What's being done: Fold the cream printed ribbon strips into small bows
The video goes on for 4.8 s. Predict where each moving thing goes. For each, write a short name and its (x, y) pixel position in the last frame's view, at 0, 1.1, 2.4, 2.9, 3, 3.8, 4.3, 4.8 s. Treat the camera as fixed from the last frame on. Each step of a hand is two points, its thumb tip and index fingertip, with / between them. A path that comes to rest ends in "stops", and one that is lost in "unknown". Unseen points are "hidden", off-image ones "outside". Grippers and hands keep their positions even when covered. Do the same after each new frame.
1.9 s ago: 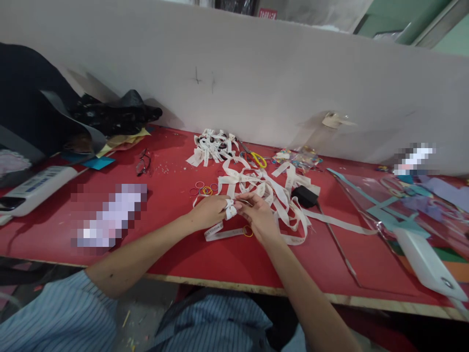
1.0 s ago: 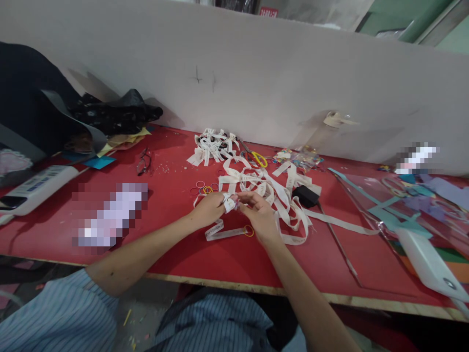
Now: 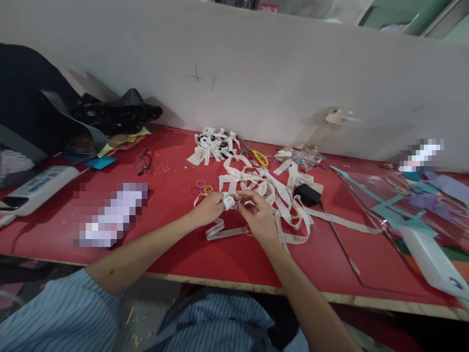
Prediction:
right hand: (240, 204)/(237, 194) (239, 203)/(235, 198) (241, 204)/(235, 200) stops

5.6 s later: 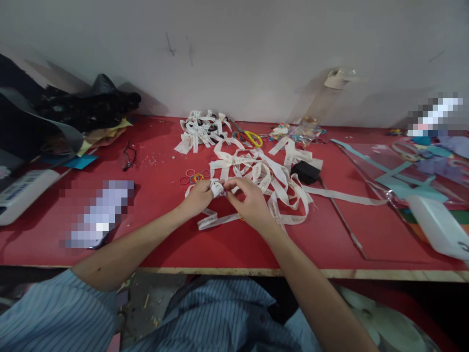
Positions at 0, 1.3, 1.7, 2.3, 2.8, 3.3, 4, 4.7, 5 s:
cream printed ribbon bow: (217, 189) (217, 189) (215, 188) (208, 182) (203, 179) (201, 178) (192, 173) (185, 171) (197, 175)
left hand: (225, 186)/(225, 194) (226, 187)/(221, 195) (223, 182)/(220, 192) (218, 172)/(224, 184) (211, 165)/(225, 177) (212, 164)/(220, 179) (203, 157)/(204, 178) (191, 153)/(197, 176) (208, 163)/(209, 183)
right hand: (232, 193)/(225, 191) (231, 193)/(224, 191) (231, 192)/(224, 189) (228, 204)/(220, 205) (224, 207)/(214, 210) (225, 198)/(218, 195) (224, 194)/(219, 193) (222, 196)/(219, 195) (223, 194)/(221, 192)

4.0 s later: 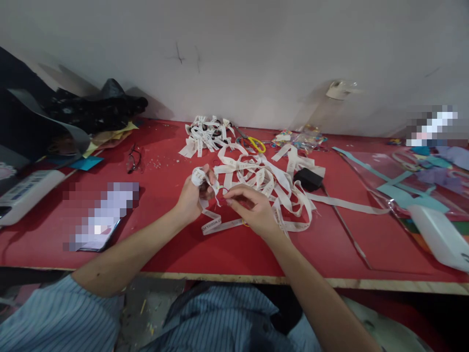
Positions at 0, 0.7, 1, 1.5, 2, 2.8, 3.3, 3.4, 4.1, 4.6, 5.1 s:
cream printed ribbon bow: (199, 178) (192, 176) (204, 180) (214, 184) (214, 181) (220, 184) (220, 185) (220, 185) (225, 192) (218, 186) (217, 185)
left hand: (210, 162)/(210, 184) (198, 159)/(203, 181) (215, 169)/(215, 188) (227, 180)/(221, 191) (219, 176)/(223, 184) (232, 182)/(227, 190) (228, 183)/(229, 187) (227, 182)/(229, 185) (238, 196)/(229, 199) (226, 180)/(229, 187) (225, 176)/(235, 186)
right hand: (230, 200)/(225, 198) (227, 201)/(224, 201) (228, 200)/(226, 197) (229, 199)/(228, 191) (228, 197)/(234, 193) (245, 185)/(247, 176) (231, 192)/(233, 191) (229, 195)/(228, 192) (238, 189)/(234, 182) (225, 201)/(223, 200) (219, 212)/(214, 209)

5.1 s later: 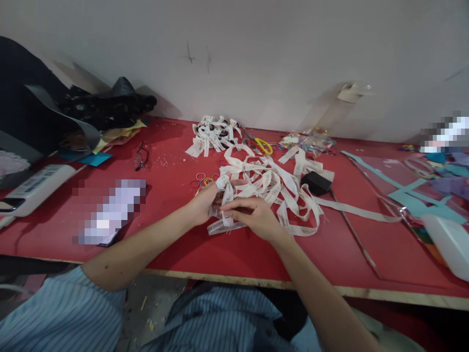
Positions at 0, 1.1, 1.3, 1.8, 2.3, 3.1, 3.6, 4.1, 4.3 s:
cream printed ribbon bow: (224, 186) (227, 192) (227, 192) (228, 193) stops
left hand: (233, 177)/(242, 187) (234, 183)/(242, 189) (235, 184)/(242, 192) (234, 185)/(235, 197) stops
right hand: (226, 212)/(220, 209) (233, 202)/(227, 200) (234, 201)/(228, 200) (236, 199)/(229, 186) (235, 201)/(230, 185) (235, 202)/(232, 188) stops

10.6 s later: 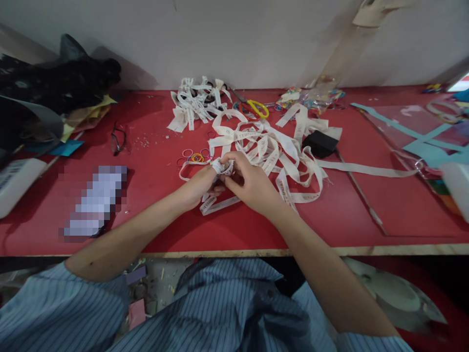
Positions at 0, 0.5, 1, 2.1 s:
right hand: (228, 179)/(221, 164) (228, 181)/(222, 165) (229, 181)/(223, 165) (229, 178)/(224, 174)

